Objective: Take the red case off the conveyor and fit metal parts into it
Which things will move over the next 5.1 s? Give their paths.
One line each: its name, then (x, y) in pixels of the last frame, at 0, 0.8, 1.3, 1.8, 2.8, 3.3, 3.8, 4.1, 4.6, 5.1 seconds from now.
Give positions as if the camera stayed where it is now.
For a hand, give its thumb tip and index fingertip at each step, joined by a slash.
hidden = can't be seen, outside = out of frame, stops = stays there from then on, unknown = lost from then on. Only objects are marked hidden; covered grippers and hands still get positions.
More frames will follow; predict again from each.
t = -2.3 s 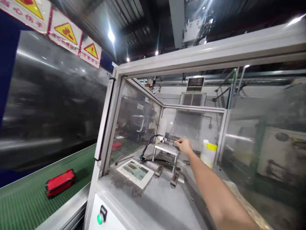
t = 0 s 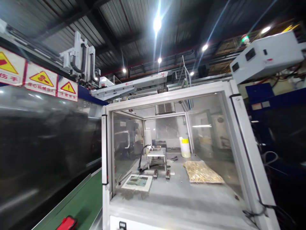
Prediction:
red case with black rim: (67, 224) (67, 224) outside hidden hidden hidden hidden hidden hidden hidden

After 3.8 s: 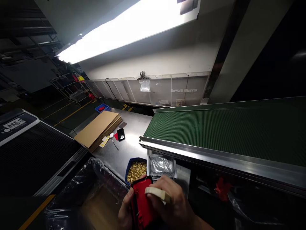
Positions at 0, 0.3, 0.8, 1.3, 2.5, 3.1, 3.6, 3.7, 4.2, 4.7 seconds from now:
red case with black rim: (143, 203) (133, 200) (125, 199) (127, 203) (129, 212) (136, 220) (113, 222) (110, 222) (108, 222) (111, 211)
roll of cream masking tape: (158, 194) (152, 193) (157, 177) (180, 199) hidden hidden (178, 195) (178, 195) (178, 195) hidden
small metal clippers: (159, 193) (159, 193) (159, 193) (159, 193) (159, 193) (159, 193) (159, 193) (159, 193) (159, 193) (159, 181)
left hand: (135, 189)/(144, 180) (130, 187)/(141, 180) (126, 182)/(138, 182) (126, 183)/(144, 185) (143, 229)/(143, 190) outside/(144, 205) unknown
right hand: (150, 204)/(149, 201) (144, 201)/(142, 196) (148, 180)/(149, 180) (180, 200)/(181, 197) (144, 225)/(148, 197) (161, 186)/(155, 196) (163, 197)/(163, 189) (162, 195)/(161, 190) (163, 196)/(161, 192) (158, 183)/(161, 180)

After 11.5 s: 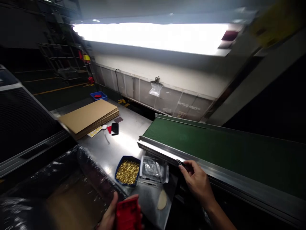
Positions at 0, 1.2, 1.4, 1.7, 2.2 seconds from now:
small metal clippers: (181, 164) (136, 203) (132, 204) (128, 207) (134, 204)
right hand: (179, 167)/(182, 165) (139, 211)/(136, 211) (139, 210)/(135, 205) (134, 209)/(130, 205) (139, 213)/(135, 202)

